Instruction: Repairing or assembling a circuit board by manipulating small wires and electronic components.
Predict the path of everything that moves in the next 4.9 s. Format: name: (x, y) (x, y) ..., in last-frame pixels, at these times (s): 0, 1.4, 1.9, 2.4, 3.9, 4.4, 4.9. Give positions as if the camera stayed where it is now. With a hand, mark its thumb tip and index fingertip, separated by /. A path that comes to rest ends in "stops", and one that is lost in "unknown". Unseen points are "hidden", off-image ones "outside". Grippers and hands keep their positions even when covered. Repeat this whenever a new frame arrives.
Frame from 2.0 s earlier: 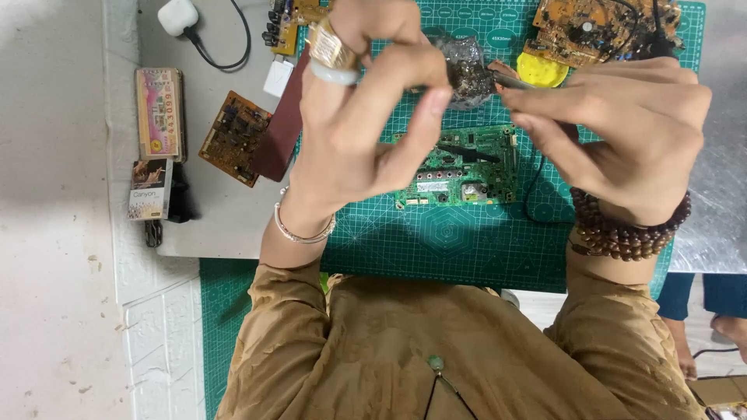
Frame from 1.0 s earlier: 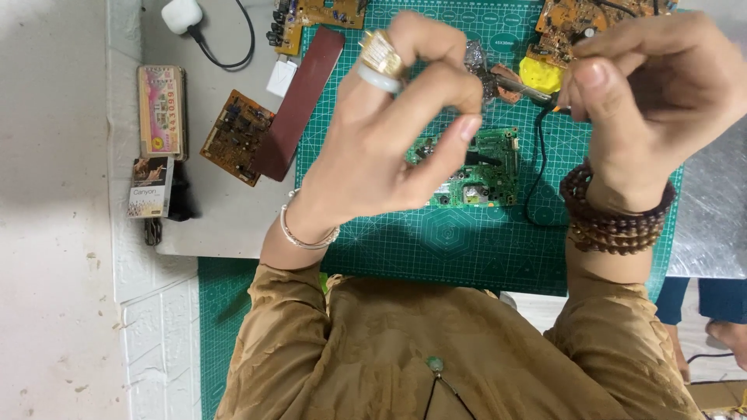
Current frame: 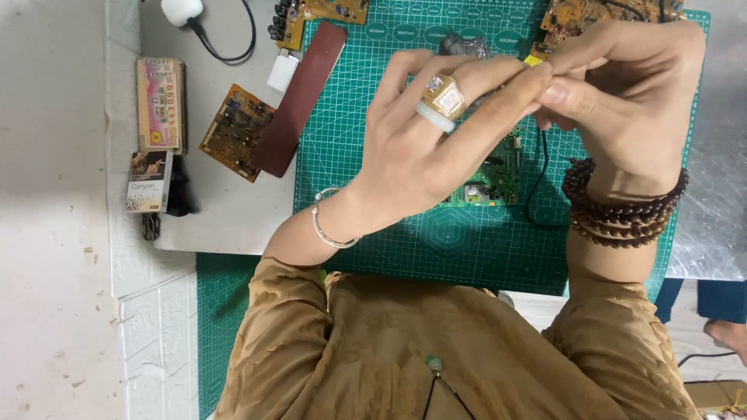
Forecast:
left hand: (531, 85)/(542, 72) (493, 112)/(509, 117) (506, 126)/(514, 129) (550, 137)/(495, 112) (523, 108)/(520, 113) (525, 108)/(525, 111) (521, 107)/(521, 115)
right hand: (542, 88)/(535, 81) (563, 94)/(573, 112) unknown

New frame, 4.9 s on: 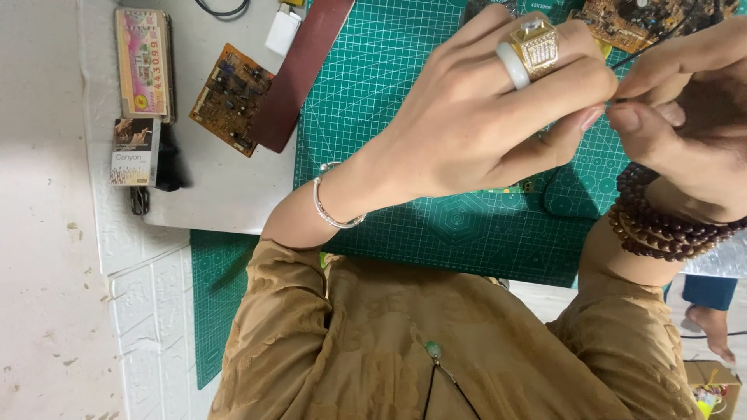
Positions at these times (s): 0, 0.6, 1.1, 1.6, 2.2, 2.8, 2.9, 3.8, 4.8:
tiny black coil component: (612, 102) (611, 101) (610, 101) hidden hidden hidden hidden (607, 105) (596, 95)
left hand: (595, 90)/(589, 99) (594, 95)/(594, 92) (597, 92)/(590, 98) (595, 107)/(592, 103) (594, 121)/(589, 116) (592, 119)/(587, 118) (593, 119)/(586, 118) (596, 117)/(588, 116) (589, 99)/(601, 60)
right hand: (614, 117)/(629, 81) (621, 122)/(626, 80) (612, 113)/(628, 83) (618, 113)/(631, 87) (609, 144)/(617, 98) (596, 137)/(595, 119) (598, 137)/(604, 109) (599, 123)/(604, 86) (597, 105)/(613, 83)

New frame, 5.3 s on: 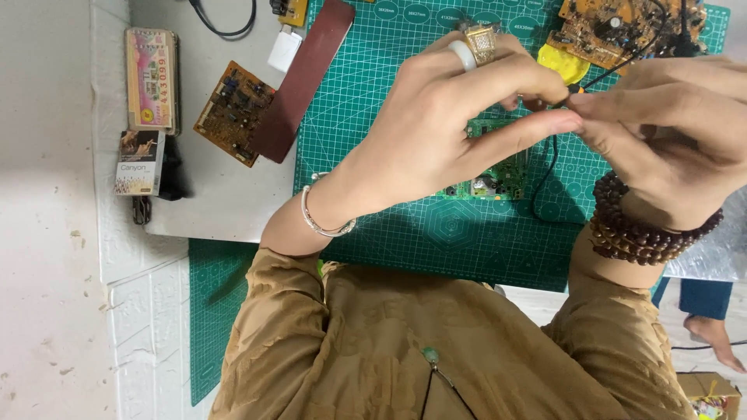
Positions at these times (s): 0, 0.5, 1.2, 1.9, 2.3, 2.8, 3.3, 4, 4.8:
tiny black coil component: (567, 104) hidden hidden (569, 106) (563, 103) (552, 113) (557, 121) stops
left hand: (572, 130)/(560, 101) (568, 116)/(555, 105) (557, 109)/(546, 110) (559, 111)/(558, 105) (562, 119)/(552, 103) (552, 107)/(534, 117) (543, 103)/(539, 113) (552, 120)/(546, 124) (556, 108)/(548, 108)
right hand: (566, 119)/(581, 103) (571, 119)/(583, 108) (563, 118)/(575, 99) (565, 104)/(583, 91) (560, 114)/(573, 97) (545, 125)/(558, 110) (548, 124)/(568, 116) (559, 140)/(567, 118) (554, 111)/(562, 101)

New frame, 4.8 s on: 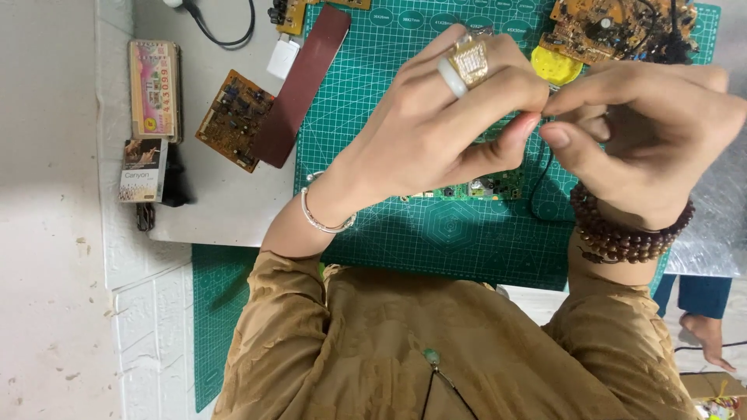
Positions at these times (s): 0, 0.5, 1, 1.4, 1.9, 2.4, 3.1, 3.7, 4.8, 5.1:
tiny black coil component: (544, 119) (546, 113) (549, 107) (552, 107) (556, 119) (556, 140) (549, 162) (543, 157) hidden hidden
left hand: (537, 108)/(531, 108) (536, 115)/(542, 108) (548, 104)/(541, 95) (549, 106)/(544, 91) (547, 128)/(548, 106) (549, 151)/(547, 122) (543, 167)/(539, 148) (547, 147)/(529, 156) (548, 124)/(545, 132) (574, 165)/(573, 149)
right hand: (541, 111)/(549, 102) (549, 106)/(551, 110) (541, 104)/(553, 100) (543, 102)/(556, 97) (547, 117)/(556, 108) (554, 140)/(554, 123) (545, 187)/(549, 153) (534, 151)/(548, 158) (570, 79)/(575, 82) (478, 87)/(485, 94)

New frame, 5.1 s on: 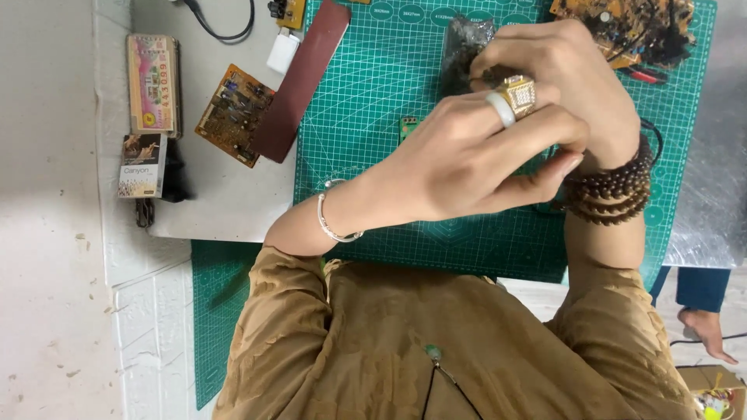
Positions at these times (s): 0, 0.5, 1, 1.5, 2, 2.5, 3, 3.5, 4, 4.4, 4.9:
green circuit board: (414, 128) (414, 128) (482, 140) (472, 133) (469, 147) (462, 167) (457, 173) stops
thin copper wire: hidden hidden hidden hidden hidden hidden hidden (405, 102) (420, 103) (422, 113) (427, 110)
left hand: (574, 152)/(573, 137) (579, 191)/(582, 192) (485, 155)/(486, 154) (405, 98)/(400, 102) (394, 98)/(391, 100) (394, 101)/(391, 103) (400, 103)/(397, 104) (402, 103)/(400, 104) (404, 103)/(402, 106) (418, 113)/(418, 108) (421, 112)/(421, 107)
right hand: (477, 80)/(484, 86) (473, 167)/(467, 113) (428, 207)/(423, 181) (416, 159)/(423, 160) (405, 174)/(408, 170) (413, 164)/(420, 172) (432, 110)/(438, 120) (432, 113)/(434, 118) (439, 103)/(435, 101) (420, 119)/(427, 120) (429, 112)/(435, 114)

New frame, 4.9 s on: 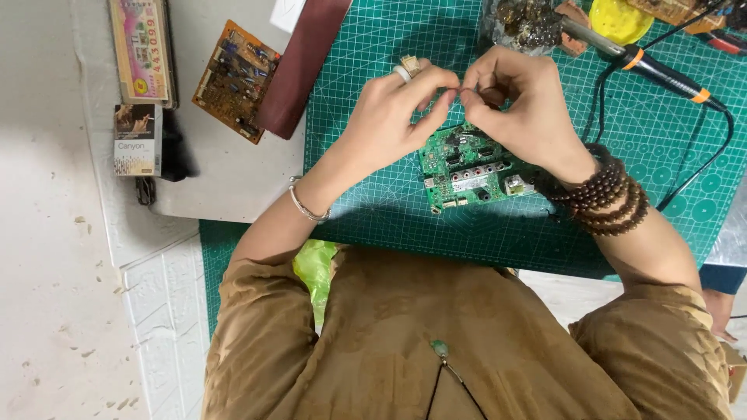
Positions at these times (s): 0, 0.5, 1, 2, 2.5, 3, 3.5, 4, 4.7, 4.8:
thin copper wire: (460, 90) (469, 102) (478, 95) (441, 111) (483, 133) (479, 127) (469, 150) (474, 169) (468, 143) (463, 141)
left hand: (452, 93)/(453, 87) (458, 93)/(464, 96) (467, 99)/(470, 90) (359, 91)/(362, 107) (479, 148)/(477, 107) (448, 132)/(445, 127) (465, 153)/(461, 148) (464, 160)/(462, 160) (419, 147)/(419, 146) (404, 141)/(404, 145)
right hand: (461, 92)/(469, 95) (478, 95)/(484, 98) (480, 112)/(487, 97) (526, 100)/(526, 105) (485, 136)/(490, 136) (516, 127)/(519, 119) (471, 160)/(478, 148) (489, 153)/(492, 158) (533, 134)/(534, 137) (535, 130)/(538, 134)

